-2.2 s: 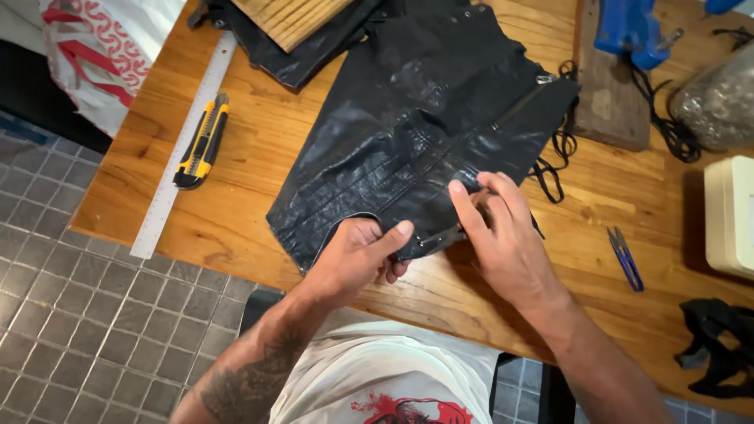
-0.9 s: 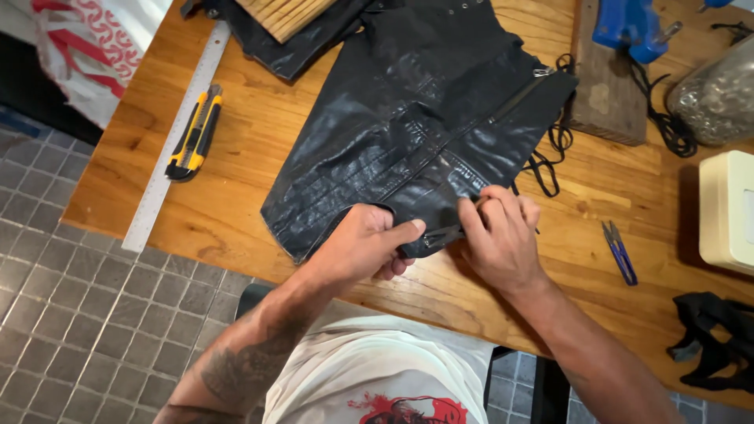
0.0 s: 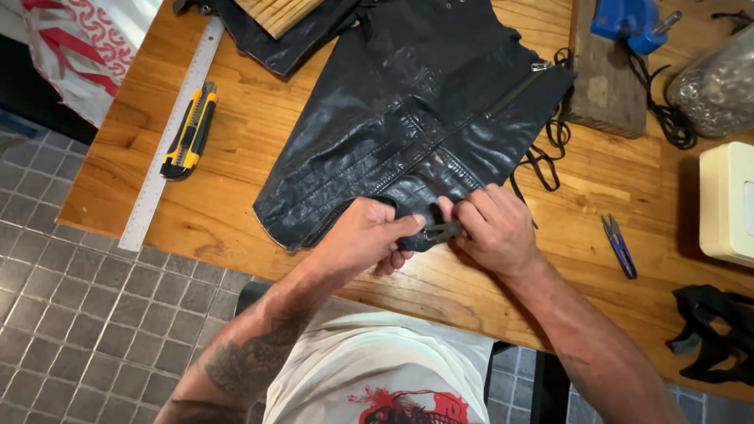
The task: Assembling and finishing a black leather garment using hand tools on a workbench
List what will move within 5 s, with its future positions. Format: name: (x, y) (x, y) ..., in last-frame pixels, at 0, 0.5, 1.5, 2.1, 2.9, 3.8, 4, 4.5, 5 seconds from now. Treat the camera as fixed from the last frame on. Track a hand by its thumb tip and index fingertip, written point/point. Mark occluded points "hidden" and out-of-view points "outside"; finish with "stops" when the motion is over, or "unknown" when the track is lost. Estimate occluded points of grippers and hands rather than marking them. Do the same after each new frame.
metal pliers with brown handles: (454, 230) (458, 227) (459, 252) (458, 248) (460, 270) (460, 273) (457, 272) (453, 261) (450, 260)
left hand: (421, 225)/(409, 251) (422, 223)/(414, 245) (433, 231)/(416, 245) (424, 230)/(408, 242) (421, 238)/(392, 254) (426, 247)/(406, 260) (429, 240)/(380, 257) (422, 230)/(415, 257) (424, 239)/(402, 245)
right hand: (448, 214)/(462, 217) (460, 226)/(469, 226) (437, 274)/(456, 290) (448, 253)/(466, 262) (446, 281)/(446, 306) (449, 279)/(466, 315) (440, 275)/(462, 304) (450, 259)/(465, 260) (431, 275)/(458, 298)

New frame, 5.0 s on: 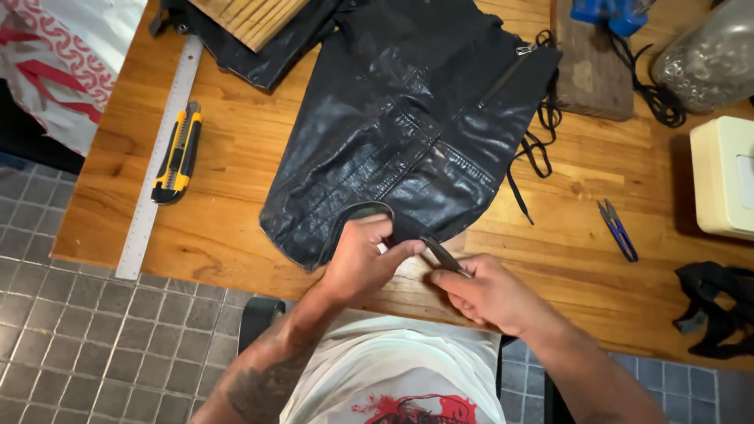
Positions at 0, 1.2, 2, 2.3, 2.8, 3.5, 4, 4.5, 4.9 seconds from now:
metal pliers with brown handles: (449, 261) (604, 113) (620, 107) (642, 97) (657, 99) (454, 261) (454, 270) (459, 267) (457, 257)
left hand: (422, 243)/(400, 251) (395, 221)/(394, 226) (395, 215)/(402, 224) (395, 215)/(399, 235) (394, 215)/(396, 237) (416, 233)/(402, 239) (410, 247)/(390, 255) (411, 253)/(396, 259) (409, 226)/(395, 208)
right hand: (432, 278)/(461, 299) (597, 140)/(625, 115) (622, 127)/(645, 96) (638, 109)/(664, 88) (653, 116)/(668, 89) (453, 276)/(439, 287) (455, 283)/(443, 295) (461, 282)/(454, 297) (458, 271)/(453, 260)

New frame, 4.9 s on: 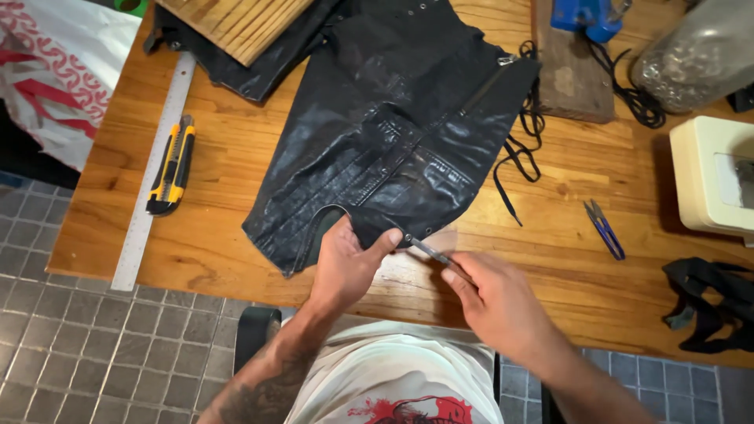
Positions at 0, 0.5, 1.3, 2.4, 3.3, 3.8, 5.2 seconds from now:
metal pliers with brown handles: (445, 260) (441, 236) (431, 246) (444, 255) (588, 130) (589, 115) (445, 242)
left hand: (397, 231)/(385, 215) (392, 228)/(380, 228) (395, 226)/(385, 227) (422, 232)/(406, 234) (404, 239)/(392, 218) (423, 249)/(411, 254) (401, 230)/(399, 244)
right hand: (447, 274)/(442, 263) (468, 261)/(446, 221) (454, 264)/(437, 231) (439, 255)/(450, 261) (587, 143)/(600, 152) (589, 139)/(622, 102) (459, 259)/(465, 224)

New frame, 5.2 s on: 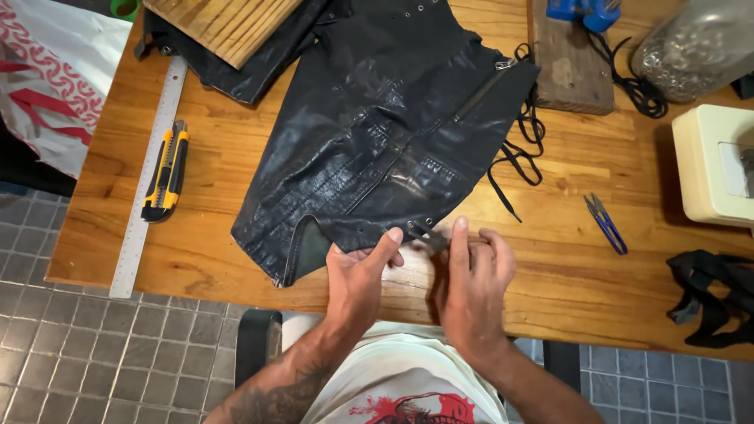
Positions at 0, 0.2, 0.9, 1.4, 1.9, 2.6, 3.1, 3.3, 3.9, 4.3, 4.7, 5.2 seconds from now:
black leather garment panel with zipper and eyelets: (384, 137) (384, 138) (383, 138) (381, 138) (377, 140) (375, 141) (381, 150) (377, 146) (385, 152) (390, 139) (389, 139) (385, 135)
metal pliers with brown handles: (442, 243) (440, 243) (439, 241) (440, 242) (440, 243) (437, 243) (446, 277) (456, 243) (609, 103) (600, 101) (625, 96) (455, 221)
left hand: (397, 233)/(394, 247) (397, 233)/(395, 248) (403, 236)/(394, 245) (411, 228)/(396, 240) (403, 229)/(390, 234) (401, 227)/(387, 242) (398, 229)/(392, 238) (399, 223)/(388, 236) (420, 257)/(388, 290) (408, 229)/(398, 226) (408, 228)/(405, 247) (389, 219)/(396, 238)
right hand: (457, 259)/(461, 224) (456, 258)/(459, 223) (450, 244)/(454, 234) (442, 245)/(449, 245) (425, 249)/(438, 273) (459, 229)/(454, 232) (460, 246)/(466, 252) (467, 222)/(476, 223) (611, 116)/(623, 113) (592, 103)/(605, 126) (620, 99)/(627, 117) (462, 224)/(475, 250)

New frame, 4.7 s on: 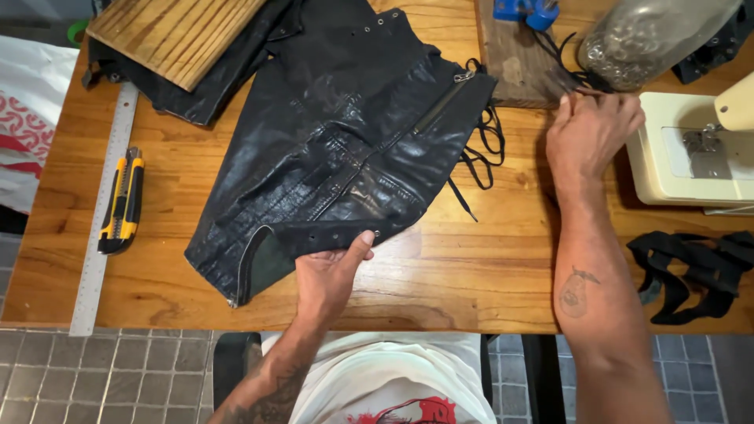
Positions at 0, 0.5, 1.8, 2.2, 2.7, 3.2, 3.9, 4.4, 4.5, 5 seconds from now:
black leather garment panel with zipper and eyelets: (344, 151) (338, 147) (332, 154) (331, 155) stops
metal pliers with brown handles: (571, 91) (413, 227) (392, 241) (399, 236) (393, 222) (408, 235) (402, 263) stops
left hand: (371, 236)/(371, 255) (350, 229)/(360, 248) (355, 221)/(365, 230) (364, 221)/(369, 228) (356, 227)/(366, 236) (357, 221)/(358, 228) (362, 224)/(353, 235) (369, 234)/(363, 234) (372, 229)/(357, 235) (372, 231)/(357, 249)
right hand: (566, 94)/(576, 110) (418, 230)/(435, 254) (397, 242)/(409, 228) (400, 240)/(417, 246) (378, 243)/(407, 259) (414, 245)/(424, 226) (397, 270)/(419, 300) (400, 269)/(422, 292) (402, 271)/(424, 295) (395, 265)/(428, 284)

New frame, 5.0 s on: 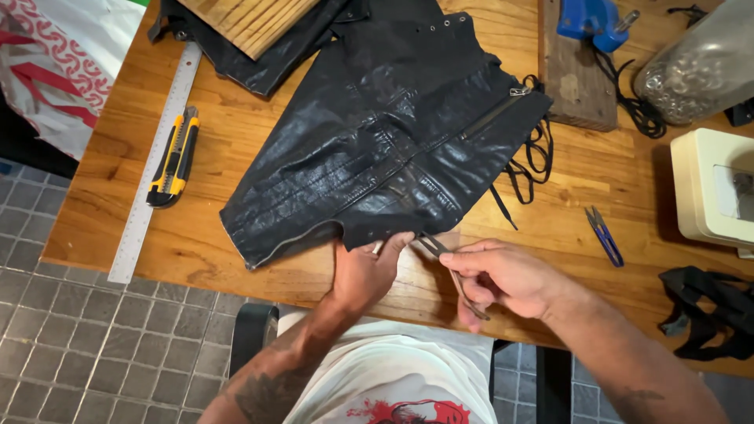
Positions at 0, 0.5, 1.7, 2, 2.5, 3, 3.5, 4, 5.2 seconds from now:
black leather garment panel with zipper and eyelets: (386, 141) (385, 140) (384, 140) (385, 141) (384, 139) (385, 138) (387, 133) (386, 133) (384, 122)
metal pliers with brown handles: (447, 257) (445, 250) (443, 228) (436, 226) (441, 228) (592, 112) (598, 113) (595, 125) (595, 125)
left hand: (421, 222)/(400, 238) (412, 228)/(400, 237) (396, 227)/(392, 224) (402, 229)/(397, 233) (402, 215)/(401, 235) (395, 205)/(399, 227) (366, 200)/(388, 227) (345, 219)/(375, 236) (265, 176)/(240, 224)
right hand: (440, 258)/(472, 281) (442, 263)/(466, 281) (452, 229)/(471, 239) (438, 237)/(455, 217) (447, 219)/(466, 225) (581, 117)/(630, 104) (592, 125)/(613, 115) (419, 213)/(416, 187) (557, 155)/(539, 128)

